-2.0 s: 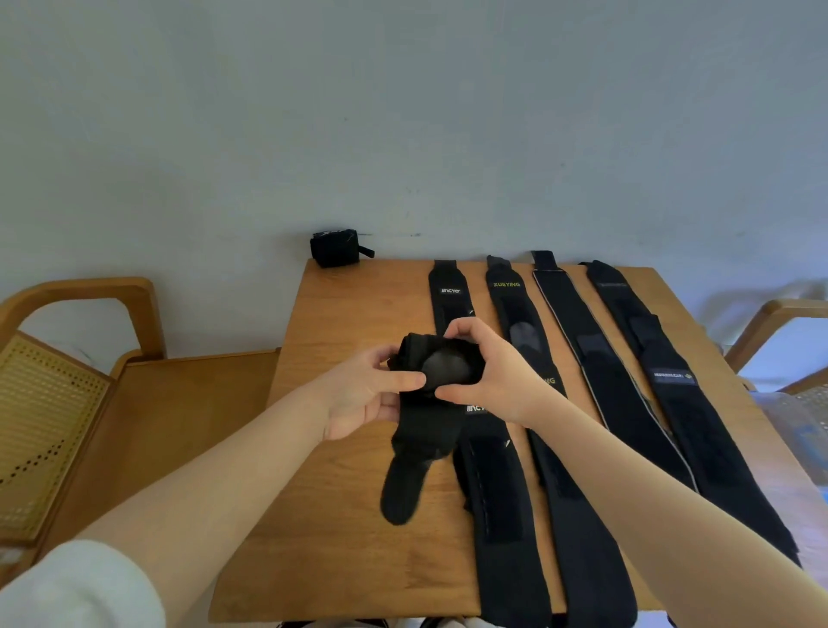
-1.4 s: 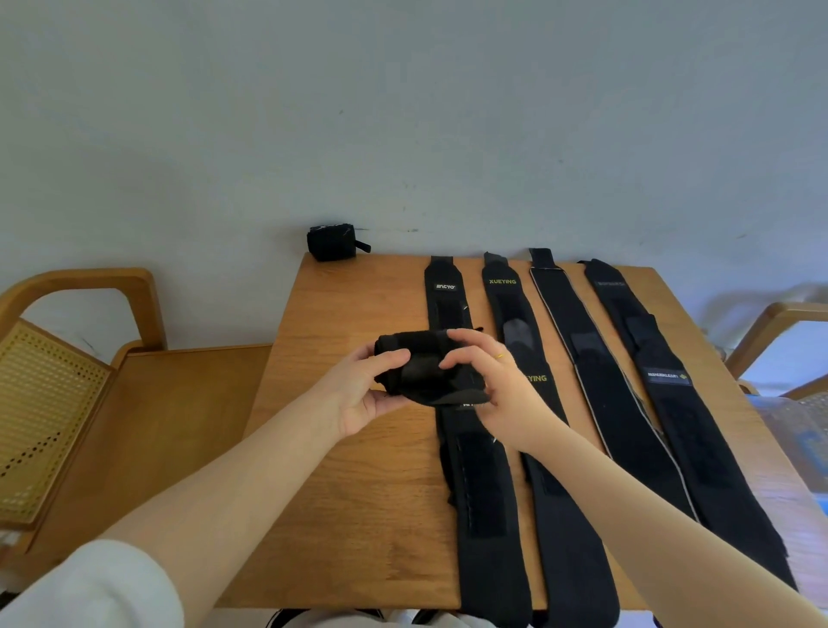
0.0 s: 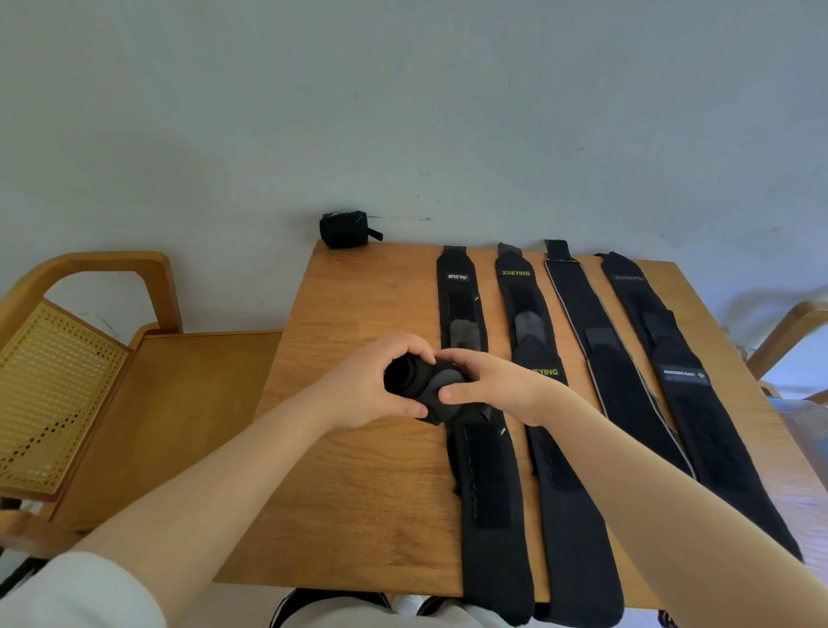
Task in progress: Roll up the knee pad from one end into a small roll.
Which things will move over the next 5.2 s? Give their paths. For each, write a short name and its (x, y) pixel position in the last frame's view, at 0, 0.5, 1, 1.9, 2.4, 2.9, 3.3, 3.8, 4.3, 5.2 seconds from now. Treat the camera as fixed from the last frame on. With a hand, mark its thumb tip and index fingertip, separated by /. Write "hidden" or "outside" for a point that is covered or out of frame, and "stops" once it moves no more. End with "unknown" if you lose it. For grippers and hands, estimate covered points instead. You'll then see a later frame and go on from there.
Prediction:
black knee pad with yellow XUEYING logo: (430, 386) (416, 369) (383, 354) (388, 272) (389, 236) stops
black knee pad with white INCYO logo: (480, 438) (480, 438) (480, 438) (480, 438) (480, 438) (480, 438) (480, 438) (469, 423) (453, 369) (453, 402)
left hand: (430, 409)/(439, 362) (414, 414)/(414, 338) (388, 364)/(348, 310) (390, 249)/(393, 219) (351, 245)/(359, 216) (386, 277)/(396, 262) (446, 375)/(463, 353) (475, 362)/(467, 350) (450, 336)/(455, 340) (434, 399)/(428, 390)
right hand: (428, 394)/(418, 360) (422, 393)/(412, 337) (421, 355)/(398, 340) (391, 284)/(389, 247) (383, 244)/(391, 213) (447, 308)/(459, 291) (483, 386)/(493, 368) (490, 376)/(495, 357) (454, 360)/(449, 326) (472, 379)/(463, 372)

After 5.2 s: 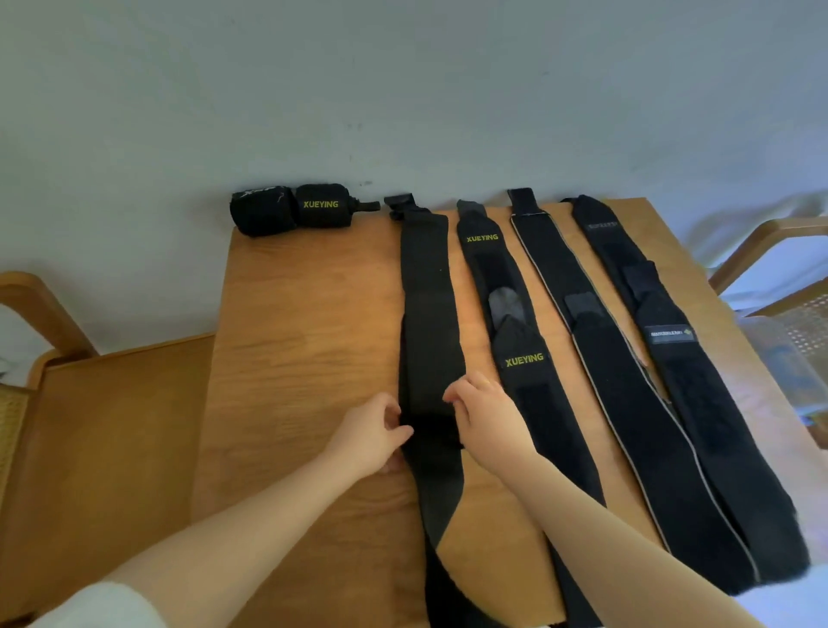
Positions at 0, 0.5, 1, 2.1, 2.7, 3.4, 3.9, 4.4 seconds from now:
black knee pad with white INCYO logo: (431, 395) (456, 421) (465, 440) (470, 454) (462, 440) (462, 427) (461, 423) (460, 410)
left hand: (414, 423)/(404, 412) (453, 465)/(406, 439) (496, 599)/(495, 561) outside outside outside outside (516, 626)/outside
right hand: (454, 393)/(441, 383) (509, 509)/(501, 459) (539, 605)/(549, 530) outside outside outside outside outside/(518, 615)

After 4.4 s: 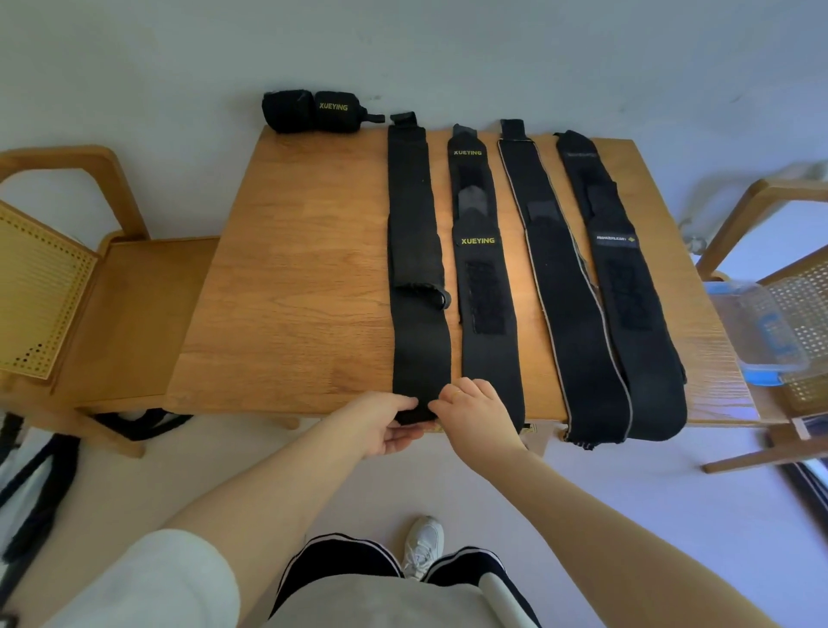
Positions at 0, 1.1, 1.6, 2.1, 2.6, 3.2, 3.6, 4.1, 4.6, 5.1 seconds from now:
black knee pad with white INCYO logo: (418, 274) (418, 272) (419, 267) (416, 259) (411, 244) (411, 232) (406, 226) (413, 226) (414, 219) (414, 213)
left hand: (418, 401)/(418, 414) (417, 378)/(413, 374) (419, 366)/(413, 358) (416, 353)/(410, 350) (410, 338)/(412, 330) (409, 326)/(411, 317) (407, 304)/(410, 278) (414, 299)/(424, 299) (412, 296)/(411, 291) (414, 287)/(414, 273)
right hand: (441, 425)/(425, 405) (444, 434)/(439, 414) (429, 372)/(432, 361) (427, 362)/(422, 349) (420, 355)/(421, 337) (422, 324)/(422, 312) (419, 324)/(412, 304) (426, 331)/(421, 314) (407, 297)/(413, 287) (416, 288)/(417, 285)

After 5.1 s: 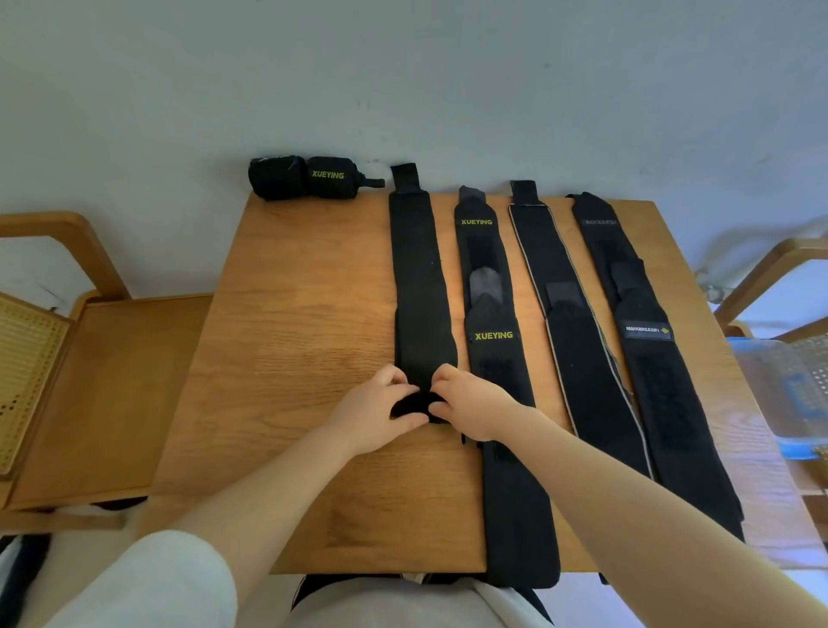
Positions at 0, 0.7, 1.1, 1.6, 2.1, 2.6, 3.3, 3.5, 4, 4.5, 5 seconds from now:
black knee pad with white INCYO logo: (422, 311) (418, 302) (415, 327) (415, 315) (411, 302) (402, 323) (339, 389) (337, 397) (315, 426) (290, 436) (331, 389)
left hand: (424, 405)/(422, 380) (420, 361)/(419, 348) (425, 401)/(417, 368) (421, 365)/(413, 349) (407, 334)/(403, 312) (408, 373)/(410, 326) (342, 423)/(346, 371) (331, 428)/(345, 380) (301, 445)/(319, 394) (276, 456)/(290, 414) (308, 413)/(321, 366)
right hand: (425, 402)/(426, 390) (425, 376)/(418, 352) (424, 384)/(431, 370) (425, 379)/(419, 351) (418, 360)/(427, 314) (406, 354)/(411, 367) (350, 409)/(346, 383) (342, 415)/(348, 390) (339, 422)/(349, 392) (307, 418)/(315, 403) (375, 332)/(380, 302)

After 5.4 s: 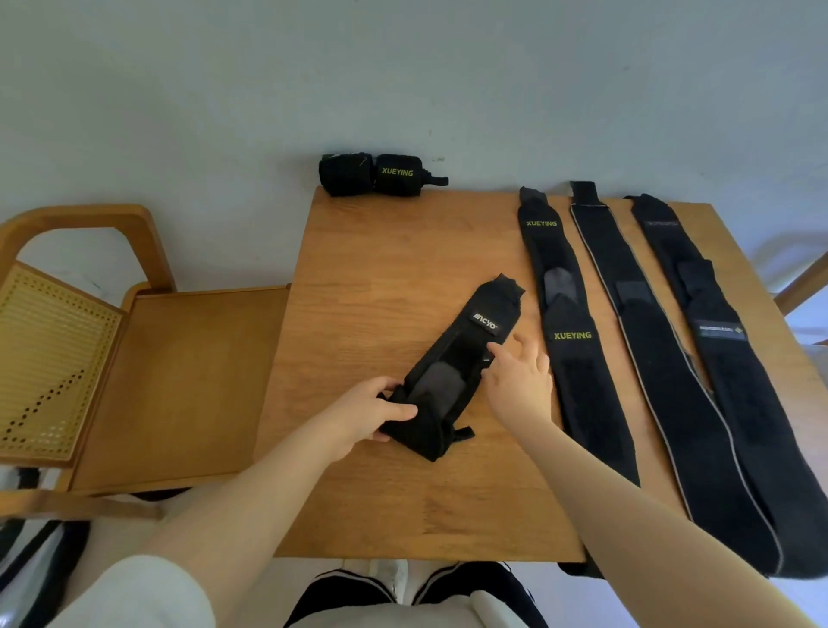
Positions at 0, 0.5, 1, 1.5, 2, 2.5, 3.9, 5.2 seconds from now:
black knee pad with white INCYO logo: (436, 395) (416, 420) (412, 423) (413, 422) (400, 433) (395, 442) (464, 303) (650, 230)
left hand: (418, 408)/(413, 384) (401, 428)/(395, 418) (402, 428)/(392, 419) (400, 429)/(386, 417) (376, 443)/(380, 416) (377, 456)/(386, 421) (449, 272)/(452, 219) (664, 211)/(633, 173)
right hand: (488, 365)/(491, 338) (427, 397)/(430, 382) (428, 405)/(424, 393) (424, 389)/(426, 394) (409, 404)/(398, 413) (402, 410)/(405, 413) (468, 311)/(472, 232) (647, 237)/(680, 151)

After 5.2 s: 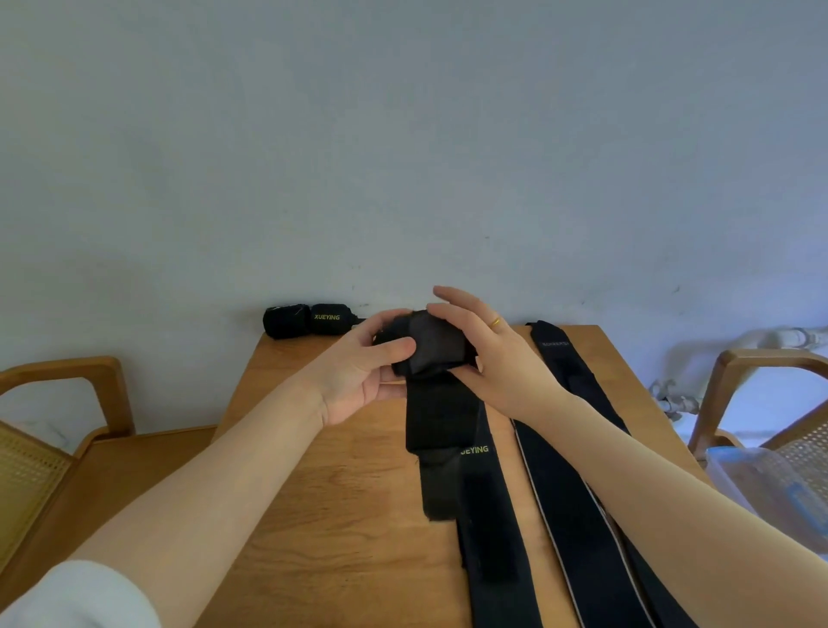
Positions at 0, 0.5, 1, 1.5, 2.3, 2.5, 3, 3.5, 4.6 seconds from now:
black knee pad with white INCYO logo: (433, 356) (455, 368) (467, 368) (451, 374) (482, 388) (482, 408) (464, 401) (418, 369) (393, 325)
left hand: (425, 344)/(425, 317) (445, 386)/(453, 330) (458, 374)/(453, 357) (441, 364)/(433, 353) (482, 403)/(472, 364) (473, 426)/(492, 389) (479, 405)/(461, 378) (400, 369)/(398, 369) (346, 316)/(350, 305)
right hand: (445, 361)/(426, 306) (453, 365)/(446, 346) (464, 391)/(467, 332) (465, 408)/(457, 390) (477, 374)/(476, 352) (484, 434)/(464, 379) (475, 404)/(481, 376) (434, 382)/(426, 376) (381, 319)/(398, 333)

